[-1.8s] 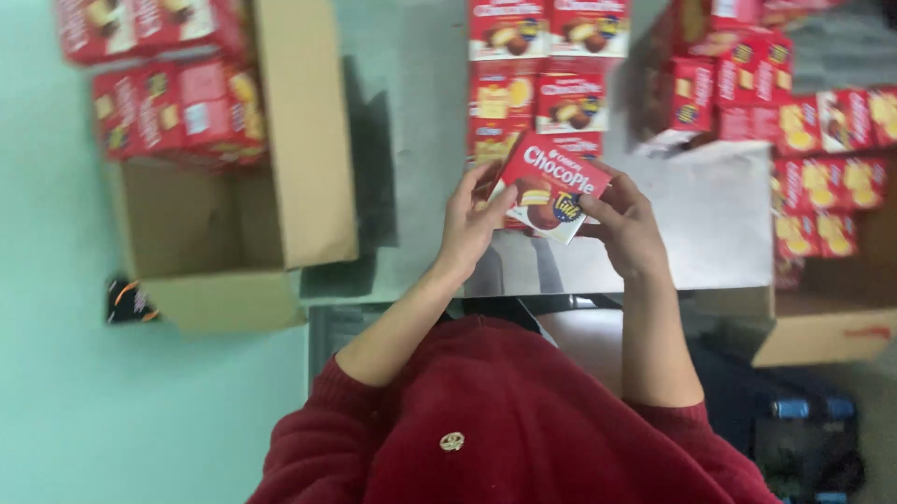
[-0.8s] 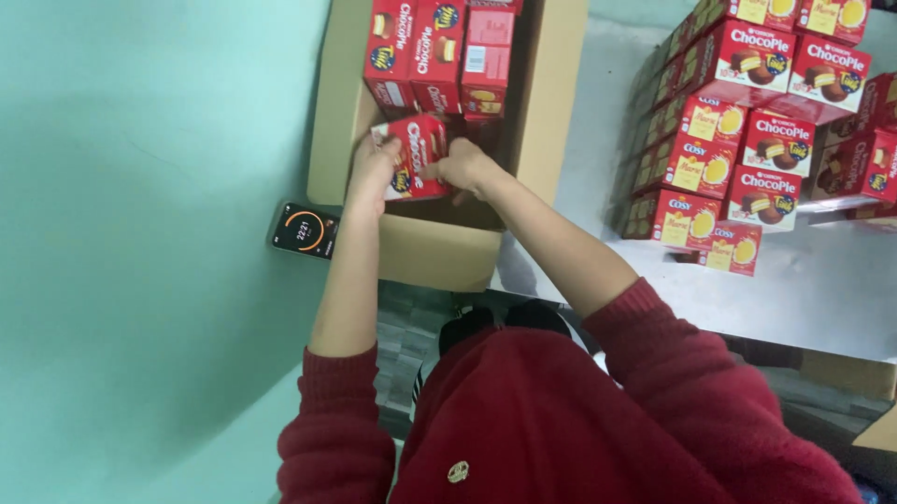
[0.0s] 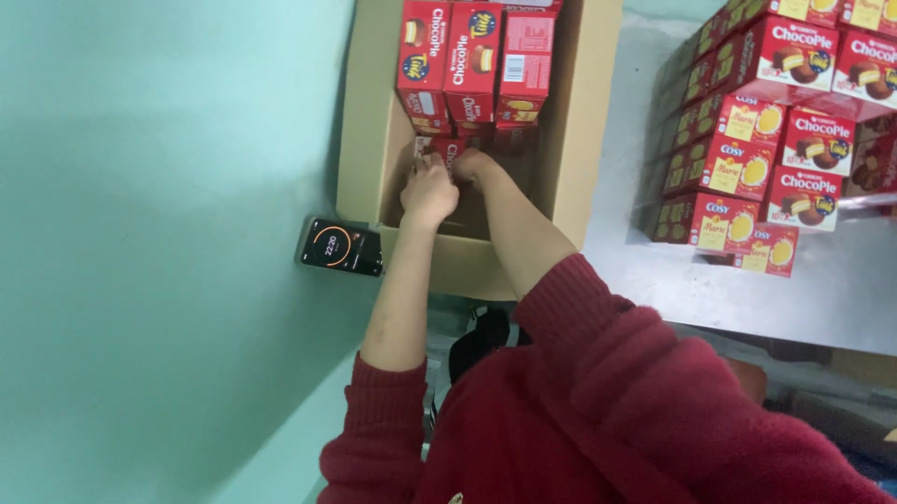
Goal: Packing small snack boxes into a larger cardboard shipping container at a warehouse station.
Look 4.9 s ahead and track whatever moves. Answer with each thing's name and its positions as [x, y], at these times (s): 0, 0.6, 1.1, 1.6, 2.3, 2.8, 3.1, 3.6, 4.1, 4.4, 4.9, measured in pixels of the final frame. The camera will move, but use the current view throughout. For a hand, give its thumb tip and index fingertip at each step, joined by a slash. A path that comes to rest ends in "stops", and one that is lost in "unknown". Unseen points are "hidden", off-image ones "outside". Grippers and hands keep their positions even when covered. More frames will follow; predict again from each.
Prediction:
red ChocoPie box: [442, 154] [428, 149] [431, 174] [431, 174] [431, 174] hidden hidden hidden hidden hidden hidden
red Cosy Marie biscuit box: [723, 225] [723, 225] [723, 225] [703, 224] [652, 157] [429, 157] [420, 156] [421, 158] [420, 151] [423, 163] [423, 163]
left hand: [450, 184]/[436, 159] [454, 182]/[444, 148] [672, 194]/[676, 163] [704, 233]/[679, 219] [639, 151]/[618, 120] [424, 165]/[408, 125] [444, 179]/[439, 140] [444, 177]/[440, 153] [438, 183]/[436, 176] [456, 154]/[447, 145] [769, 159]/[766, 124]
right hand: [448, 166]/[449, 178] [443, 179]/[442, 176] [711, 182]/[726, 153] [715, 234]/[735, 237] [666, 183]/[723, 124] [427, 176]/[468, 146] [434, 149]/[447, 155] [449, 162]/[451, 152] [440, 144]/[445, 152] [466, 141]/[452, 136] [772, 132]/[783, 115]

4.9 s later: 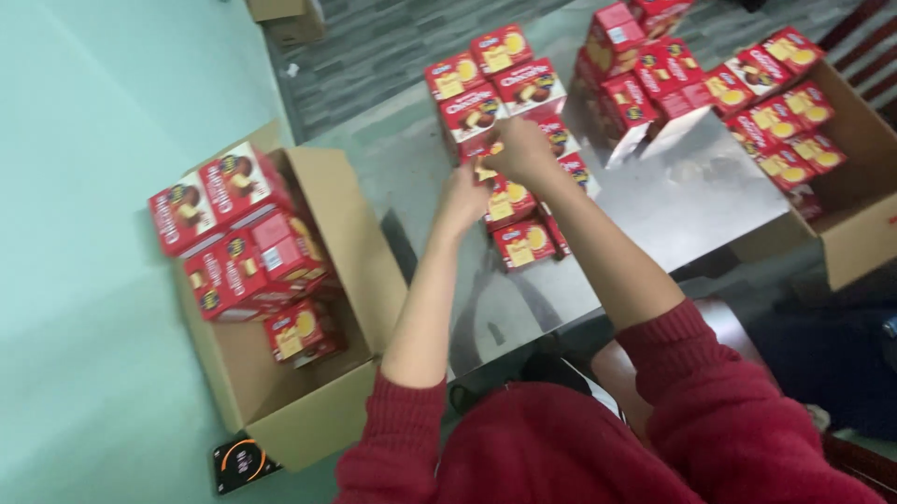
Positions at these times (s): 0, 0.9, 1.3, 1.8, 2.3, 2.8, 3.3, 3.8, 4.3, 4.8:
red ChocoPie box: [576, 176] [560, 184] [543, 152] [346, 223] [256, 328] [265, 328] [256, 332] [265, 339] stops
red Cosy Marie biscuit box: [507, 200] [507, 200] [507, 200] [507, 200] [507, 200] [507, 200] [507, 200] [507, 200] [482, 198] [485, 201]
left hand: [495, 177]/[483, 156] [558, 181]/[547, 185] [544, 160]/[514, 135] [325, 256]/[282, 232] [222, 332]/[221, 333] [260, 330]/[243, 327] [279, 337]/[271, 330] [358, 254]/[330, 236] [496, 213]/[467, 212] [482, 209]/[467, 215]
right hand: [486, 160]/[487, 144] [554, 178]/[575, 175] [579, 118]/[574, 140] [371, 221]/[371, 176] [268, 344]/[269, 310] [272, 329]/[268, 316] [268, 338]/[265, 313] [391, 238]/[378, 221] [488, 205]/[498, 189] [492, 201]/[501, 192]

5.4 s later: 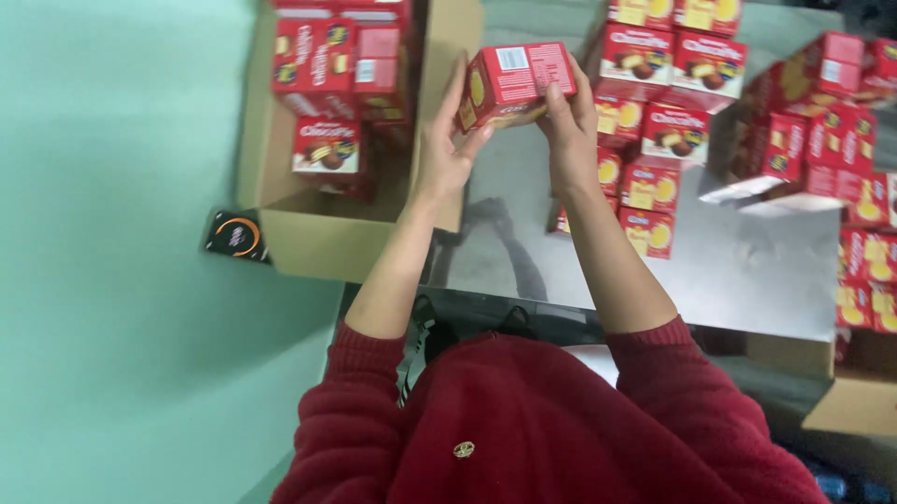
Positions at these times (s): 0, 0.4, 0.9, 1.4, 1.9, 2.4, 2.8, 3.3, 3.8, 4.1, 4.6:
red Cosy Marie biscuit box: [519, 84] [330, 124] [296, 136] [302, 136] [314, 136] [318, 140] [309, 148] [307, 156] stops
red ChocoPie box: [638, 56] [638, 56] [638, 56] [638, 56] [638, 56] [638, 56] [638, 56] [633, 76] [635, 82] [635, 93] [615, 74]
red ChocoPie box: [708, 66] [708, 66] [708, 66] [708, 66] [708, 66] [708, 66] [708, 66] [701, 86] [683, 96] [697, 106] [722, 71]
left hand: [493, 120]/[461, 57] [296, 149]/[271, 115] [324, 165]/[303, 138] [321, 170]/[296, 139] [331, 176]/[309, 143] [347, 184]/[312, 143] [393, 160]/[360, 118] [637, 102]/[593, 76] [661, 87]/[623, 85] [658, 100]/[621, 78] [619, 102]/[586, 47]
right hand: [551, 85]/[557, 51] [349, 141]/[362, 97] [310, 164]/[320, 135] [305, 177]/[307, 142] [305, 179]/[308, 149] [336, 193]/[347, 162] [478, 158]/[482, 139] [710, 97]/[746, 94] [702, 91]/[721, 100] [713, 101]/[735, 102] [749, 89]/[787, 40]

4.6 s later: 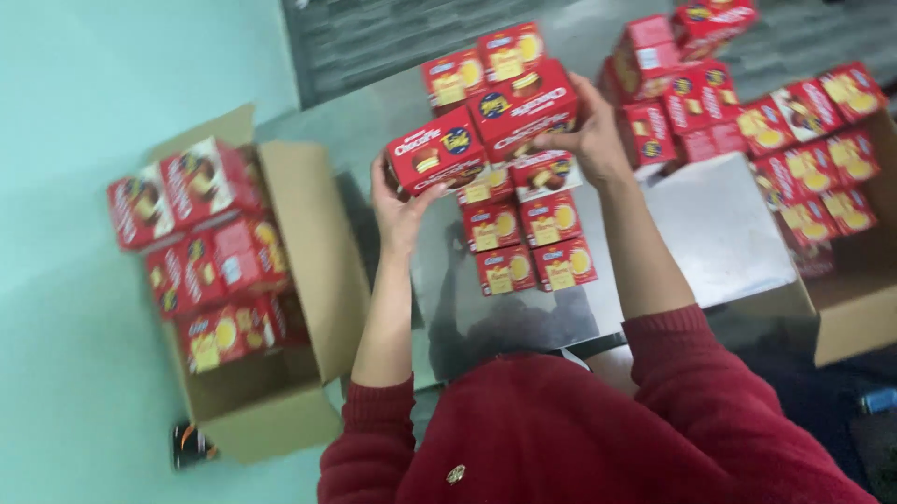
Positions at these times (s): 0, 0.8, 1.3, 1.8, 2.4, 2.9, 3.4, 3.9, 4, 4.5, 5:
red ChocoPie box: [436, 153] [153, 329] [145, 272] [152, 263] [136, 280] stops
red ChocoPie box: [524, 109] [226, 235] [210, 234] [209, 232] [200, 242] stops
red Cosy Marie biscuit box: [455, 78] [455, 78] [455, 78] [455, 78] [455, 78] [455, 78] [450, 79] [455, 91] [454, 95] [410, 150] [171, 348]
red Cosy Marie biscuit box: [512, 52] [512, 52] [512, 52] [512, 52] [512, 52] [512, 52] [499, 57] [497, 73] [499, 77] [477, 116] [271, 273]
left hand: [442, 185]/[394, 148] [109, 365]/[146, 344] [83, 292]/[109, 274] [113, 276]/[92, 270] [262, 236]/[242, 210] [443, 150]/[404, 123] [453, 119]/[435, 59] [453, 119]/[444, 58] [454, 126]/[443, 67] [424, 180]/[391, 120] [206, 366]/[139, 332]
right hand: [540, 132]/[553, 73] [218, 248]/[228, 225] [194, 253]/[229, 216] [187, 265]/[222, 223] [297, 225]/[310, 181] [487, 123]/[529, 75] [503, 108]/[514, 32] [508, 95]/[502, 36] [512, 95]/[505, 39] [490, 153]/[470, 79] [291, 310]/[251, 247]

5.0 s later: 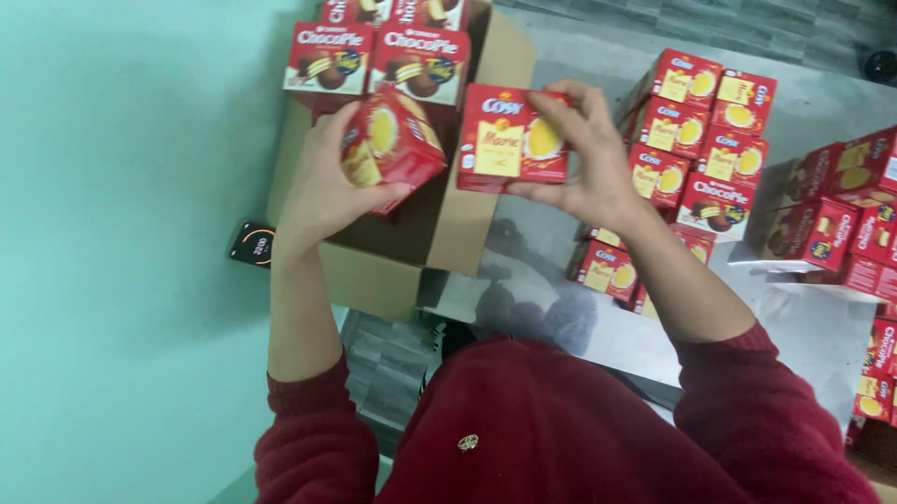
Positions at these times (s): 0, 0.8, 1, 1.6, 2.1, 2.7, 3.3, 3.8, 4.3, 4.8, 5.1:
red Cosy Marie biscuit box: [388, 147] [317, 190] [315, 193] [348, 191] [380, 185] [402, 192] [432, 204] [422, 214] [414, 201] [415, 201] [426, 184]
red Cosy Marie biscuit box: [514, 137] [408, 193] hidden hidden hidden hidden hidden hidden hidden hidden hidden
left hand: [406, 184]/[358, 112] [332, 201]/[295, 172] [332, 204]/[295, 175] [383, 210]/[308, 172] [411, 211]/[338, 172] [426, 222]/[371, 175] [418, 232]/[390, 175] [386, 201]/[381, 167] [382, 184]/[382, 162] [397, 187]/[378, 146] [374, 178]/[379, 142]
right hand: [518, 183]/[536, 100] [409, 229]/[407, 184] [422, 222]/[425, 196] [389, 186]/[394, 189] [371, 155]/[381, 153] [377, 179]/[394, 159] [410, 182]/[415, 174] [402, 177]/[402, 171] [420, 240]/[422, 236] [429, 247]/[423, 250] [427, 242]/[429, 238]

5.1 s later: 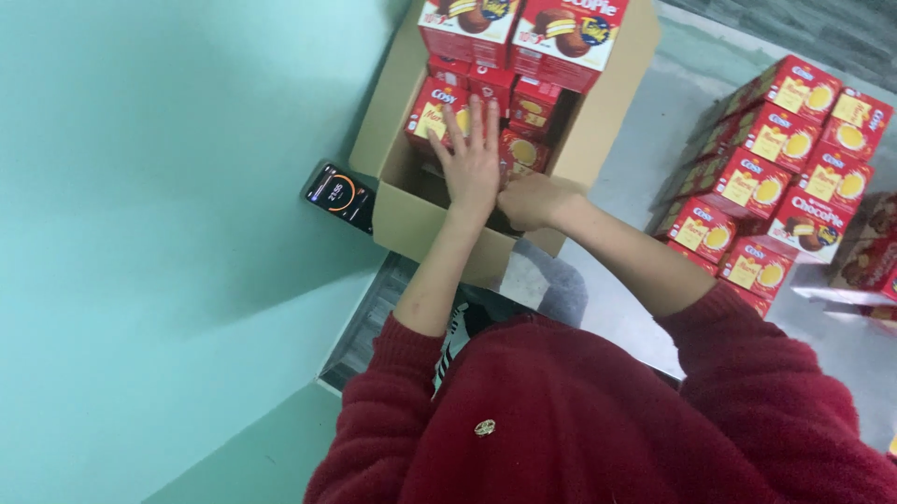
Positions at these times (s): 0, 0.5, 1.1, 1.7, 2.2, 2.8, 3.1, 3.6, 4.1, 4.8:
red Cosy Marie biscuit box: [692, 260] [692, 260] [692, 260] [674, 273] [674, 276] [725, 238] [634, 190] [424, 137] [395, 124] [480, 126]
red Cosy Marie biscuit box: [747, 300] [747, 300] [747, 300] [752, 311] [747, 311] [839, 270] [764, 212] [537, 134] [484, 149] [490, 174]
left hand: [481, 140]/[495, 103] [502, 158]/[478, 110] [733, 245]/[726, 195] [697, 276]/[672, 251] [700, 277]/[657, 245] [727, 236]/[706, 190] [631, 183]/[598, 129] [404, 127]/[360, 111] [379, 109]/[337, 104] [474, 133]/[429, 120]
right hand: [512, 217]/[513, 213] [553, 195]/[547, 172] [813, 231]/[862, 214] [734, 293]/[749, 306] [739, 309]/[745, 317] [818, 275]/[819, 252] [750, 237]/[758, 186] [555, 138]/[571, 90] [490, 130]/[486, 109] [517, 140]/[512, 103]

